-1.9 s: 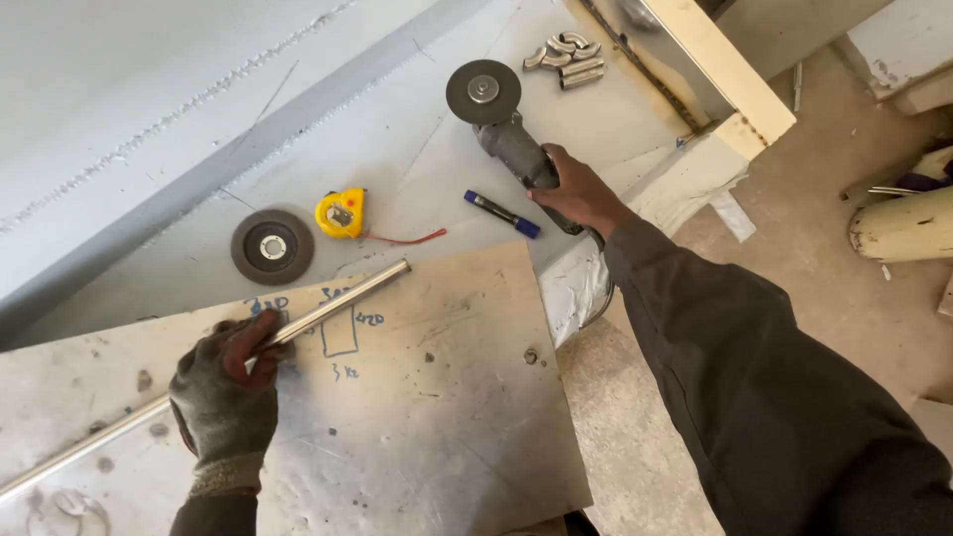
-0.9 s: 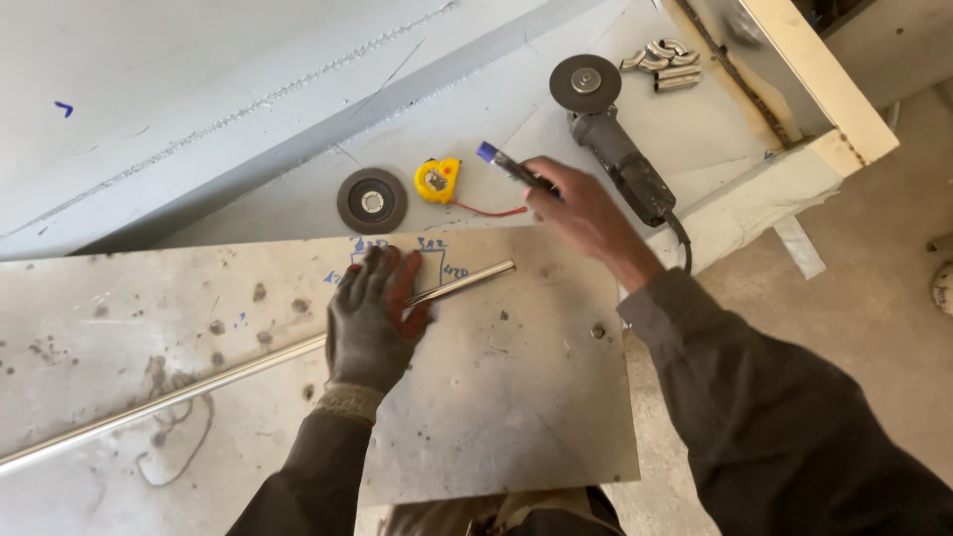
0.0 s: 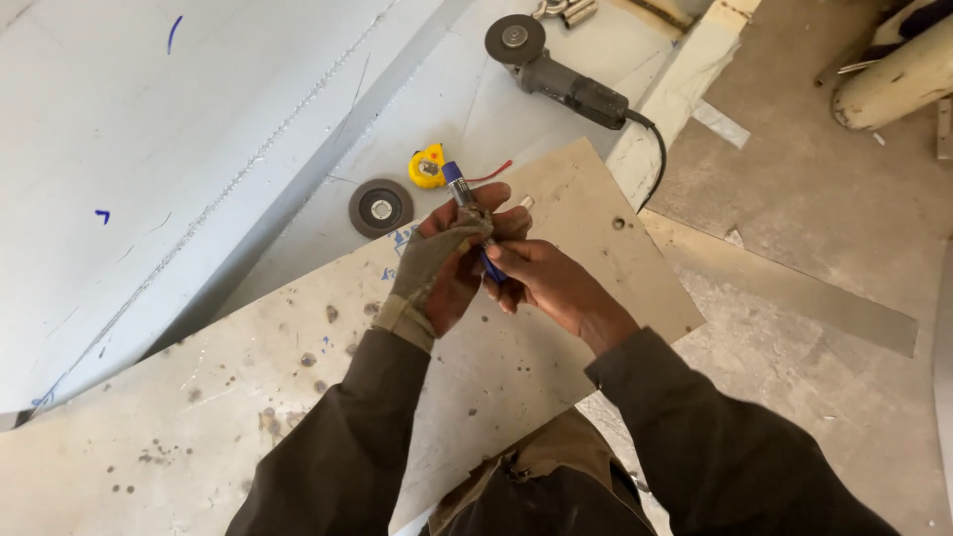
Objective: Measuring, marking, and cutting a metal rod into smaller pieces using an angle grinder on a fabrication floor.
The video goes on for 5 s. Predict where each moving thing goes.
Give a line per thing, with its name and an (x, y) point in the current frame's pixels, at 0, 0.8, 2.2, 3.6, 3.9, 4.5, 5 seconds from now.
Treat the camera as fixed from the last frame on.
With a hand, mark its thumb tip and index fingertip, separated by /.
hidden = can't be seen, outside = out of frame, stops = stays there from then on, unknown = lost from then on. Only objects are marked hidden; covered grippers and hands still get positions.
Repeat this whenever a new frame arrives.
blue and black marker: (474, 220) (508, 199) (638, 172) (686, 141) (590, 202) (563, 191) (444, 306)
blue marker cap: (494, 268) (563, 164) (651, 234) (624, 181) (571, 237) (553, 222) hidden
yellow tape measure: (427, 167) (427, 167) (433, 161) (418, 362) (379, 455) (338, 525) (330, 517)
left hand: (486, 221)/(502, 186) (514, 218)/(517, 189) (454, 166)/(413, 144) (445, 329)/(447, 296) (396, 409)/(394, 419) (344, 453)/(354, 462) (317, 450)/(330, 445)
right hand: (485, 248)/(475, 272) (558, 175)/(545, 153) (657, 219)/(642, 208) (601, 145)/(632, 165) (527, 239)/(556, 253) (515, 230)/(535, 233) (458, 298)/(453, 297)

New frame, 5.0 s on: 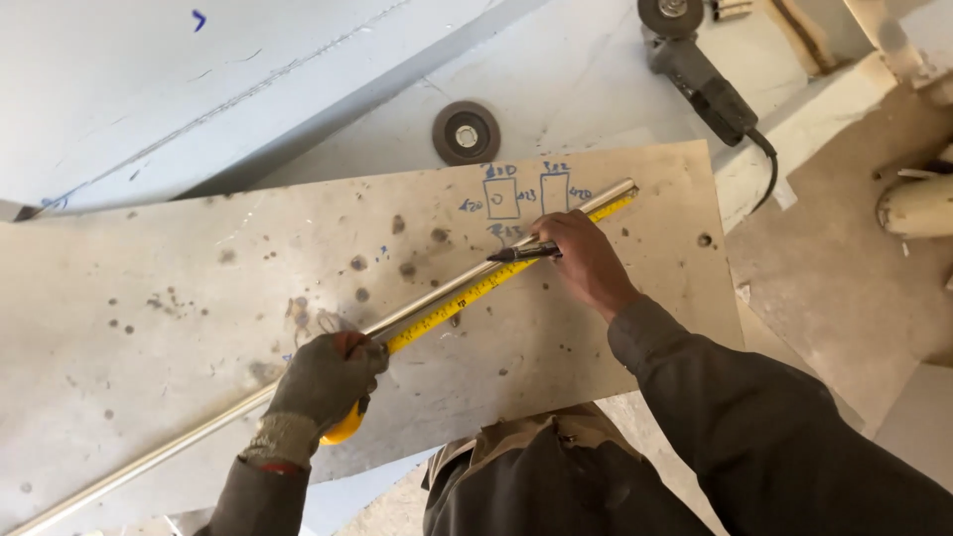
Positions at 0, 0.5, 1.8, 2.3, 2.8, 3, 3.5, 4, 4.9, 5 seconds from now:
blue and black marker: (530, 253) (521, 226) (667, 186) (655, 172) (631, 188) (575, 201) (505, 223) (483, 242) stops
blue marker cap: hidden hidden (665, 241) (669, 225) (684, 171) (623, 179) (541, 198) (513, 216) (516, 224) (515, 224)
yellow tape measure: (341, 421) (285, 435) (281, 442) (284, 444) (287, 441) (284, 443) (279, 435) stops
left hand: (368, 352)/(376, 352) (303, 367)/(309, 369) (301, 372)/(316, 363) (303, 373)/(319, 365) (308, 372)/(321, 361) (305, 372)/(319, 360) (303, 366)/(315, 361) stops
right hand: (544, 251)/(543, 247) (539, 236)/(537, 237) (660, 205)/(682, 190) (663, 190)/(672, 176) (671, 160)/(642, 172) (572, 181)/(580, 184) (491, 221)/(493, 222) (465, 249)/(469, 244) (469, 261)/(471, 250) (468, 260)/(470, 249)

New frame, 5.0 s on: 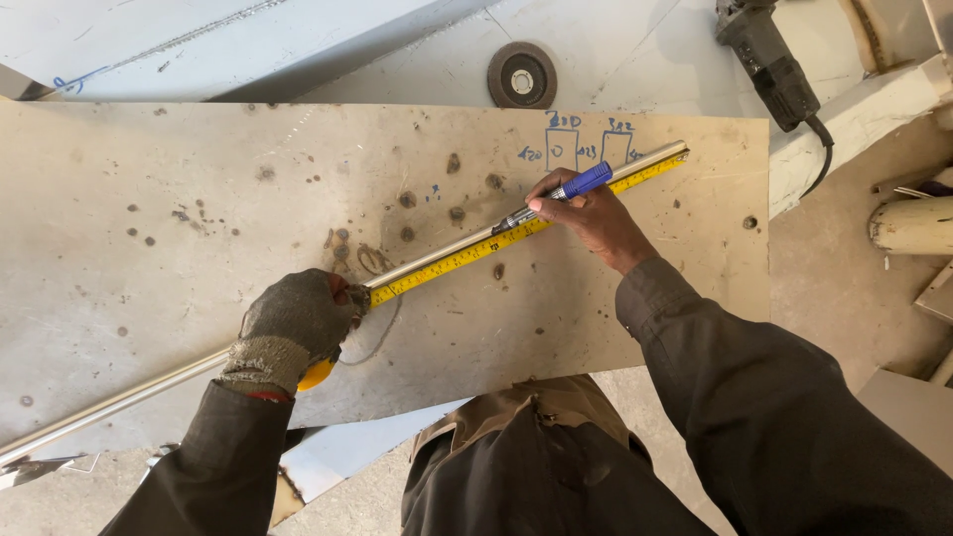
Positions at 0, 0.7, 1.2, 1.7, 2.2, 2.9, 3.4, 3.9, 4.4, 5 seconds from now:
blue and black marker: (552, 198) (553, 198) (555, 191) (614, 131) (717, 4) (563, 115) (469, 59) (484, 41) (476, 33) (487, 36)
blue marker cap: (590, 179) (591, 180) (598, 178) (615, 162) (709, 51) (553, 169) (515, 135) (541, 110) (557, 104) (623, 31)
yellow tape measure: (313, 371) (312, 369) (313, 369) (389, 346) (436, 316) (397, 239) (375, 195) stops
left hand: (347, 298)/(351, 297) (350, 297)/(350, 292) (348, 300)/(349, 291) (469, 261)/(468, 264) (508, 249)/(518, 220) (431, 103)/(380, 31) (491, 12)/outside (488, 5)/outside (535, 62)/outside (502, 97)/(531, 53)
right hand: (533, 212)/(534, 201) (532, 209)/(531, 201) (539, 197)/(533, 189) (587, 136)/(586, 127) outside (545, 183)/(551, 49) (517, 129)/(521, 74) (527, 96)/(561, 58) (539, 91)/(583, 72) (626, 12)/outside

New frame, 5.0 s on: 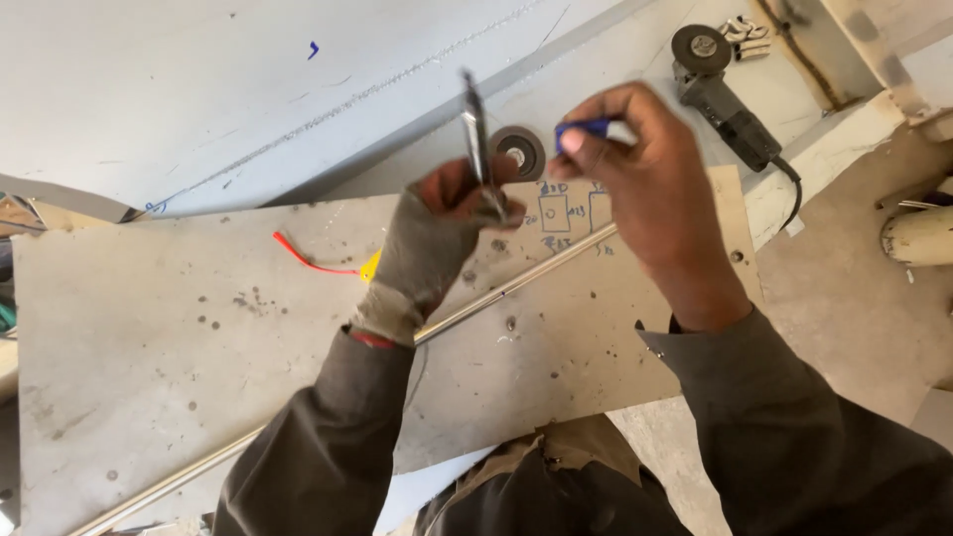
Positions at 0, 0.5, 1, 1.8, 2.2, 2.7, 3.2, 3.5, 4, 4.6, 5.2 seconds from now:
angle grinder: (724, 104) (724, 104) (724, 104) (724, 104) (737, 98) (935, 241) (912, 324) (738, 340) (693, 287) (671, 359) (638, 369)
blue and black marker: (479, 143) (508, 196) (477, 131) (373, 110) (353, 119) stops
blue marker cap: (582, 132) (556, 159) (519, 121) (392, 101) (385, 97) (385, 97) (385, 97) (385, 97) (385, 97) (385, 97) hidden
long metal rod: (421, 337) (421, 337) (421, 337) (421, 337) (421, 337) (828, 224) (594, 357) (594, 357) (594, 357) (338, 407) (346, 391)
left hand: (493, 196)/(511, 163) (468, 234)/(503, 199) (435, 141)/(460, 137) (396, 119)/(402, 114) (633, 112)/(630, 81) (854, 197)/(841, 201) (952, 380)/outside (803, 412)/(798, 355) (689, 425)/(626, 341) (428, 341)/(421, 322) (432, 332)/(440, 318)
right hand: (569, 141)/(577, 129) (543, 178)/(539, 170) (623, 162)/(629, 132) (807, 162)/(801, 168) (742, 139)/(758, 128) (917, 289)/(938, 288) outside (762, 272)/(702, 265) (697, 236)/(693, 237) (638, 322)/(634, 305) (604, 318)/(599, 298)

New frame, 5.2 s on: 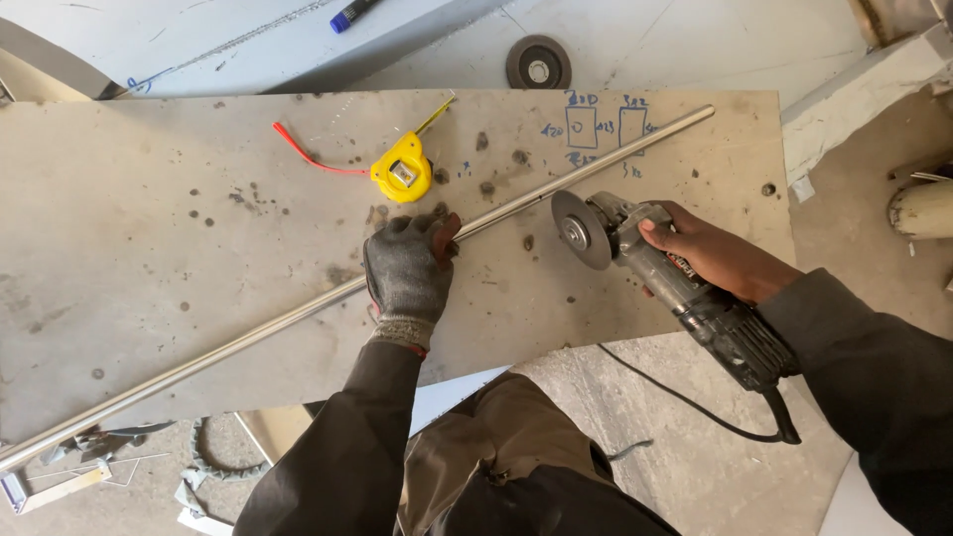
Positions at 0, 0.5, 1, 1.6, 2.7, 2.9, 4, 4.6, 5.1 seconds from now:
angle grinder: (673, 280) (656, 265) (654, 258) (651, 250) (672, 256) (670, 266) (654, 251) (654, 249) (657, 264)
left hand: (445, 243)/(455, 227) (453, 243)/(456, 228) (457, 240)/(454, 226) (458, 244)/(450, 233) (458, 236)/(464, 222) (460, 231)/(467, 222) (459, 241)/(455, 233) stops
right hand: (643, 220)/(631, 210) (618, 204)/(614, 210) (618, 196)/(613, 205) (597, 191)/(603, 193) (639, 191)/(634, 198) (635, 205)/(630, 212) (591, 198)/(595, 207) (607, 193)/(611, 200) (605, 207)/(608, 218)

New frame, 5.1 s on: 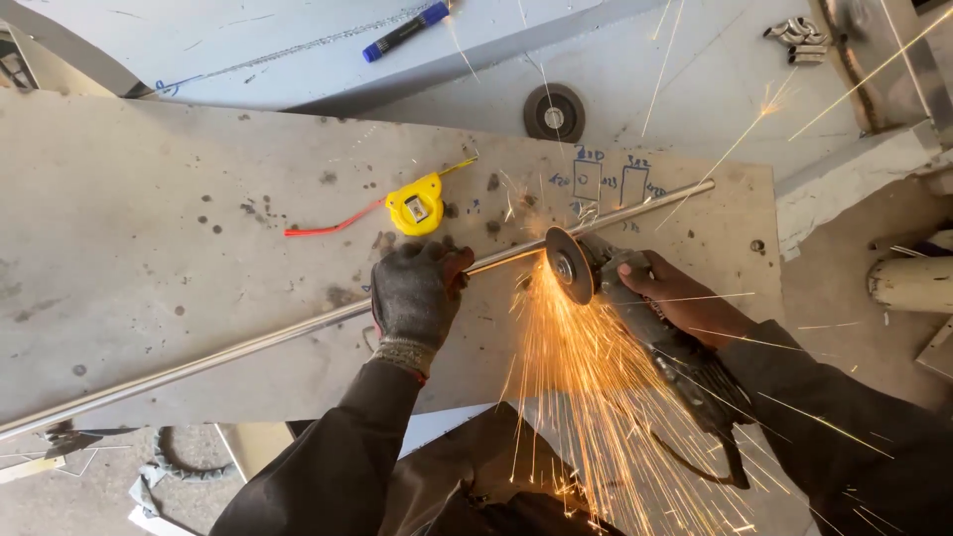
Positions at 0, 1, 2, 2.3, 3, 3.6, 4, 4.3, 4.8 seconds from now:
angle grinder: (649, 325) (653, 322) (653, 322) (653, 320) (661, 341) (659, 341) (658, 330) (658, 331) (656, 342)
right hand: (606, 265)/(606, 272) (610, 265)/(612, 270) (609, 265)/(610, 263) (607, 260)/(607, 255) (629, 280)/(621, 280) (623, 283)/(617, 288) (618, 272)/(617, 275) (607, 274)/(603, 269) (621, 288)/(619, 282)

